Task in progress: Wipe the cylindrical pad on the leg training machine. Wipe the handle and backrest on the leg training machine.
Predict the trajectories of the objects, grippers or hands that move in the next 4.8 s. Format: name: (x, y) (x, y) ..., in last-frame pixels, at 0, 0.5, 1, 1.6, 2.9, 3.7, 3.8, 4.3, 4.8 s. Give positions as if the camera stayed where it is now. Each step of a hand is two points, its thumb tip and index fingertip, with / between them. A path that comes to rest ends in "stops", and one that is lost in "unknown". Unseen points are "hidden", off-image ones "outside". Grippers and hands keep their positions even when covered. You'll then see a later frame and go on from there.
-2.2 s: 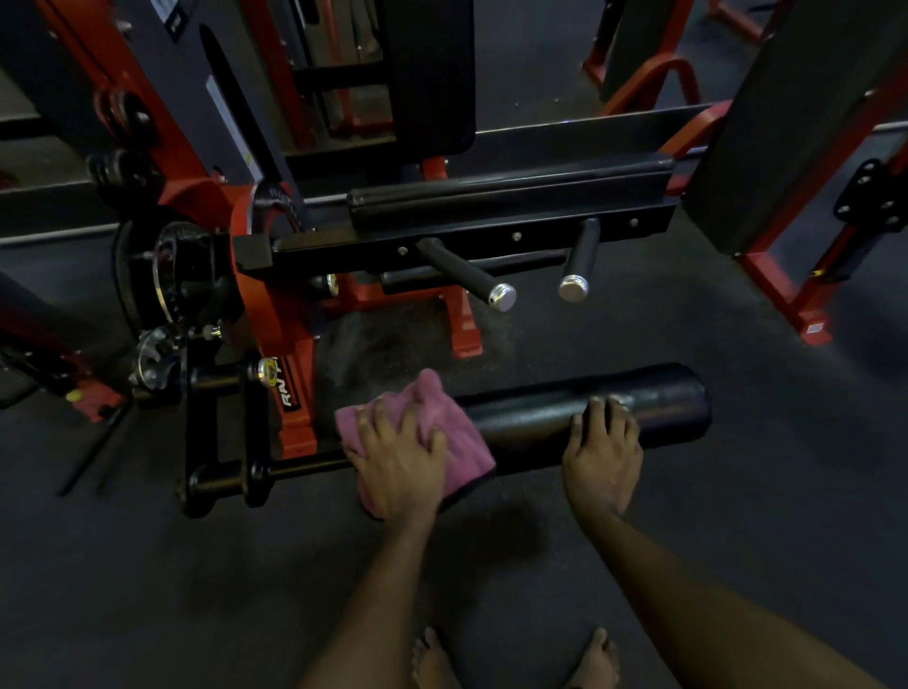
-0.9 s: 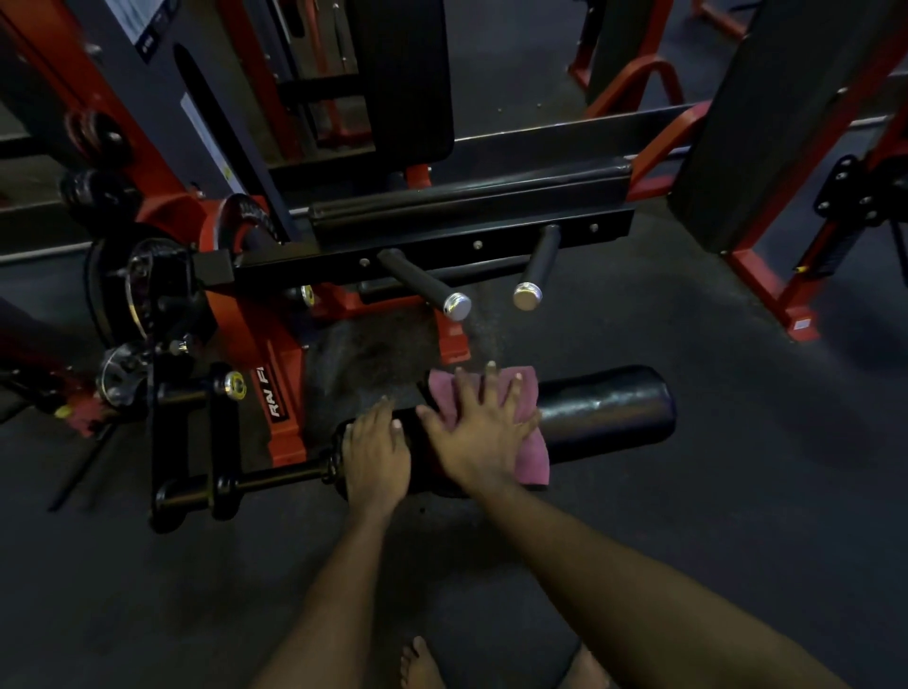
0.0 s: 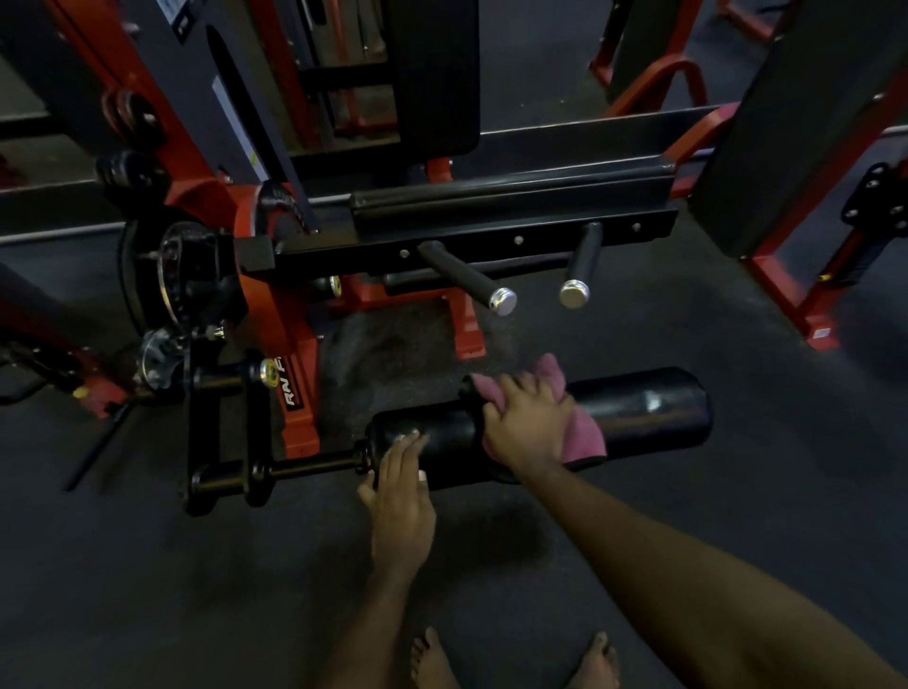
pink and grey cleaning cloth: (539, 416) (517, 424) (565, 417) (792, 330) (657, 169) (611, 178) (595, 183) (581, 180) (521, 188)
left hand: (419, 472)/(422, 439) (359, 451)/(364, 430) (399, 398)/(411, 383) (617, 269)/(626, 267) (566, 240)/(561, 271) (565, 244)/(572, 278) (563, 245)/(571, 278) (553, 248)/(563, 287) (553, 247)/(561, 295)
right hand: (491, 412)/(499, 397) (482, 424)/(489, 393) (570, 399)/(570, 392) (806, 305)/(807, 291) (652, 184)/(617, 157) (608, 187)/(573, 161) (589, 188)/(552, 165) (590, 187)/(551, 170) (523, 184)/(484, 176)

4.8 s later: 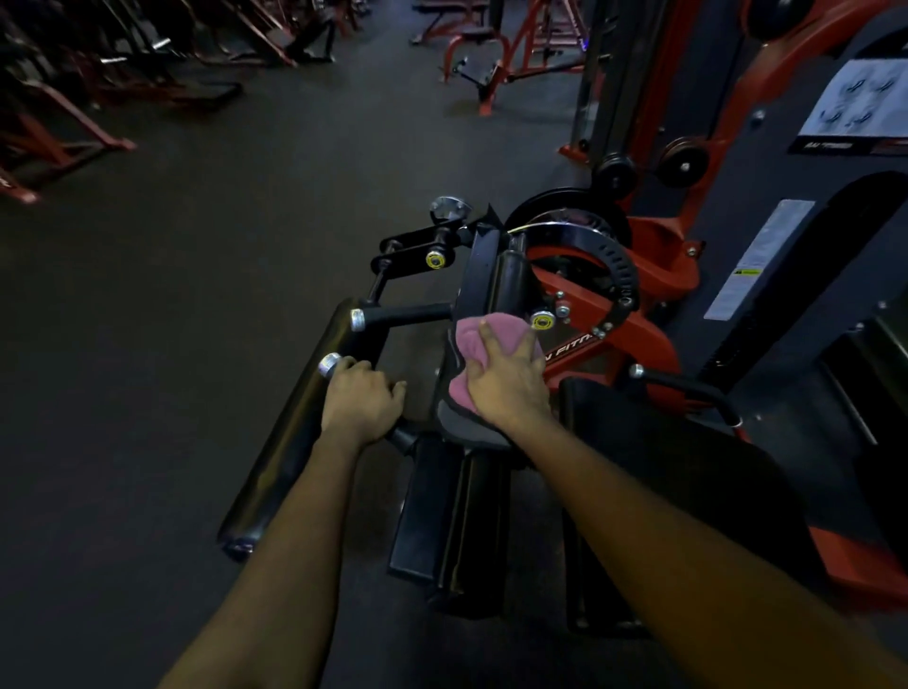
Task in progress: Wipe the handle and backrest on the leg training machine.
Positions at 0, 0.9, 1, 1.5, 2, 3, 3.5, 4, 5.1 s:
pink and grey cleaning cloth: (488, 374) (502, 313) (506, 291) (507, 290) (507, 291) (495, 385) (489, 522) (499, 562) (500, 536)
left hand: (399, 381)/(371, 403) (403, 368)/(384, 401) (404, 370)/(393, 396) (400, 369)/(393, 395) (401, 369)/(393, 396) (383, 450)/(397, 413) (412, 482)/(422, 475) (426, 484)/(422, 476) (420, 477)/(429, 469)
right hand: (472, 358)/(483, 319) (485, 294)/(478, 286) (490, 272)/(482, 267) (490, 274)/(483, 270) (489, 277)/(481, 274) (475, 372)/(468, 356) (489, 507)/(498, 469) (501, 501)/(495, 480) (487, 458)/(489, 453)

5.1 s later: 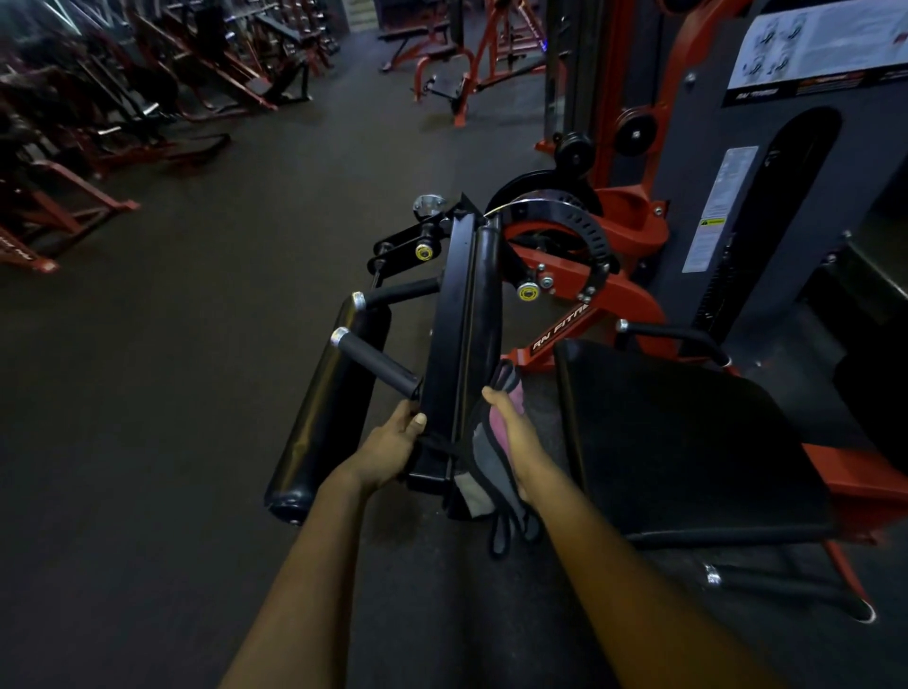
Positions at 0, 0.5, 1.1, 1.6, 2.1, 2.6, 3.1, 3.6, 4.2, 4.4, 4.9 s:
pink and grey cleaning cloth: (497, 448) (481, 424) (486, 374) (493, 354) (491, 340) (492, 336) (482, 315) (504, 346) (487, 286) (489, 260) (504, 267)
left hand: (425, 411)/(433, 406) (425, 410)/(434, 408) (401, 349)/(404, 355) (412, 360)/(413, 374) (418, 350)/(409, 379) (421, 345)/(409, 377) (419, 343)/(412, 372) (420, 326)/(418, 343) (415, 294)/(412, 302) (420, 281)/(414, 283) (437, 263)/(422, 285)
right hand: (474, 379)/(482, 388) (473, 372)/(501, 372) (471, 341)/(510, 319) (474, 315)/(496, 310) (479, 295)/(492, 306) (479, 294)/(495, 304) (462, 301)/(495, 265) (495, 304)/(483, 322) (482, 256)/(510, 249) (480, 237)/(513, 229) (492, 230)/(492, 251)

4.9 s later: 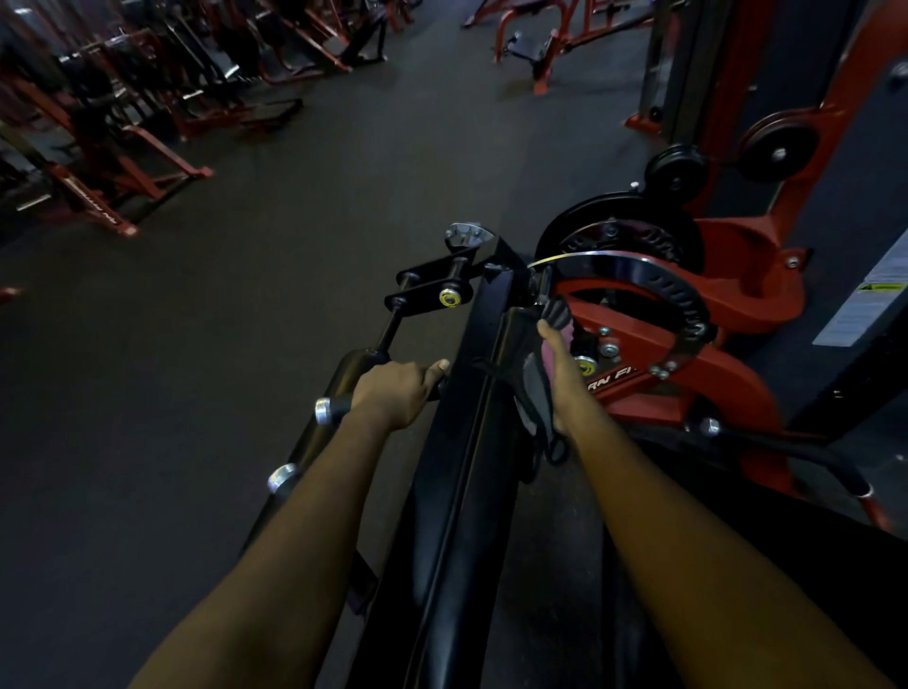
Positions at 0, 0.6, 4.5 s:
pink and grey cleaning cloth: (542, 369) (540, 347) hidden
left hand: (441, 363)/(425, 376) (442, 355)/(419, 386) (387, 514)/(358, 550)
right hand: (526, 323)/(529, 334) (511, 296)/(514, 305) unknown

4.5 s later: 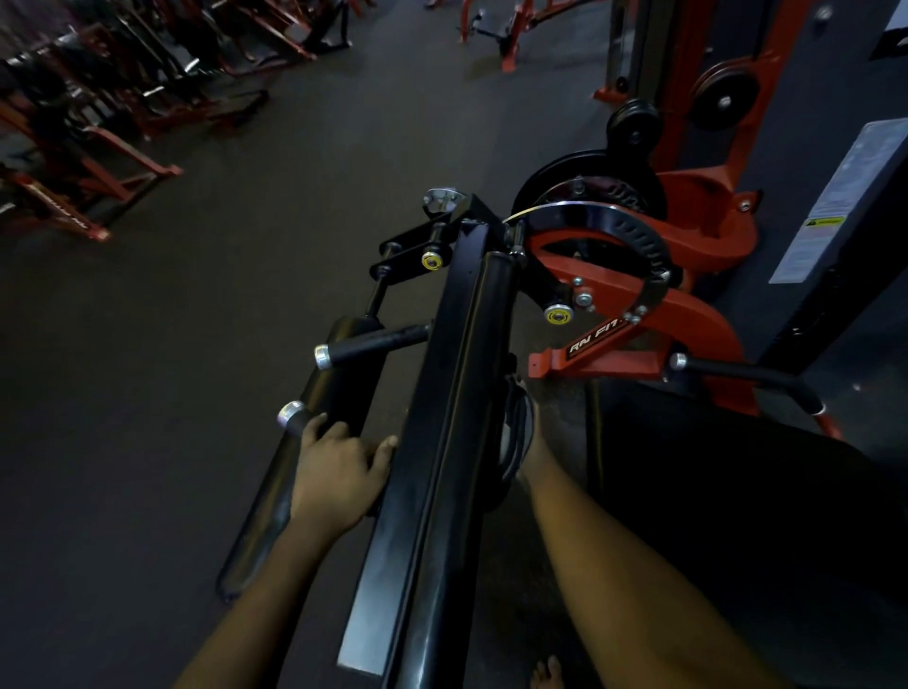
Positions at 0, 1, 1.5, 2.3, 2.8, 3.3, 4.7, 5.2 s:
left hand: (388, 436)/(364, 474) (385, 430)/(366, 467) (380, 473)/(387, 459) (388, 519)/(386, 483) (388, 521)/(381, 488) (388, 519)/(386, 484) outside outside

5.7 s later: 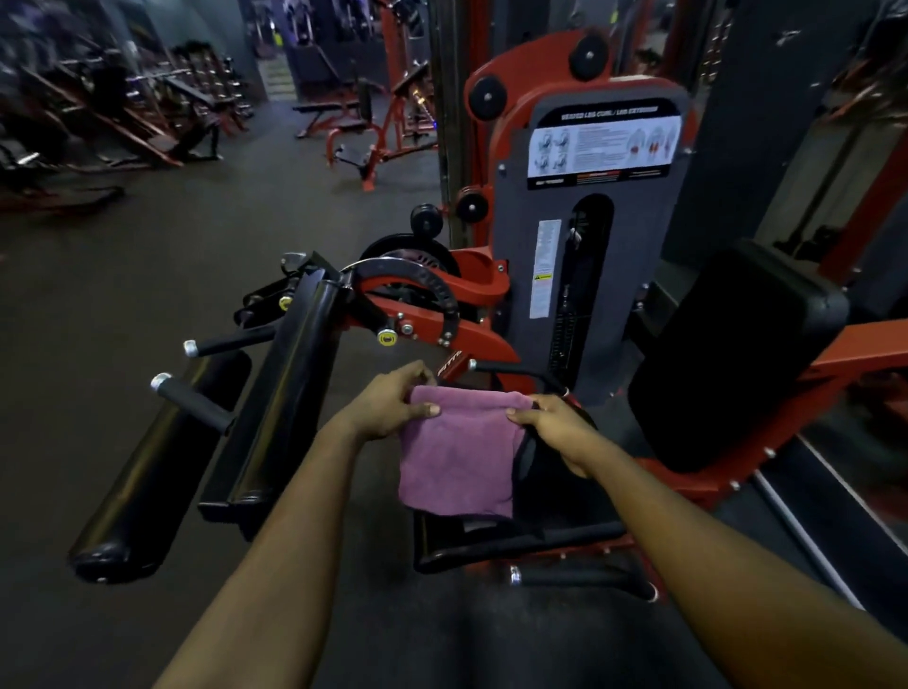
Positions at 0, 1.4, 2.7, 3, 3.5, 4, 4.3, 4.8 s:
pink and grey cleaning cloth: (463, 452) (477, 510) (444, 501) (445, 507) (439, 504) (450, 509) stops
left hand: (436, 411)/(425, 394) (419, 547)/(425, 550) (420, 564)/(418, 576) (421, 563)/(415, 577) (432, 574)/(435, 575) (433, 580)/(435, 570) (424, 573)/(438, 585) (413, 561)/(421, 567)
right hand: (509, 417)/(499, 412) (454, 530)/(433, 503) (415, 546)/(406, 524) (425, 542)/(414, 521) (413, 551)/(405, 533) (428, 548)/(413, 528) stops

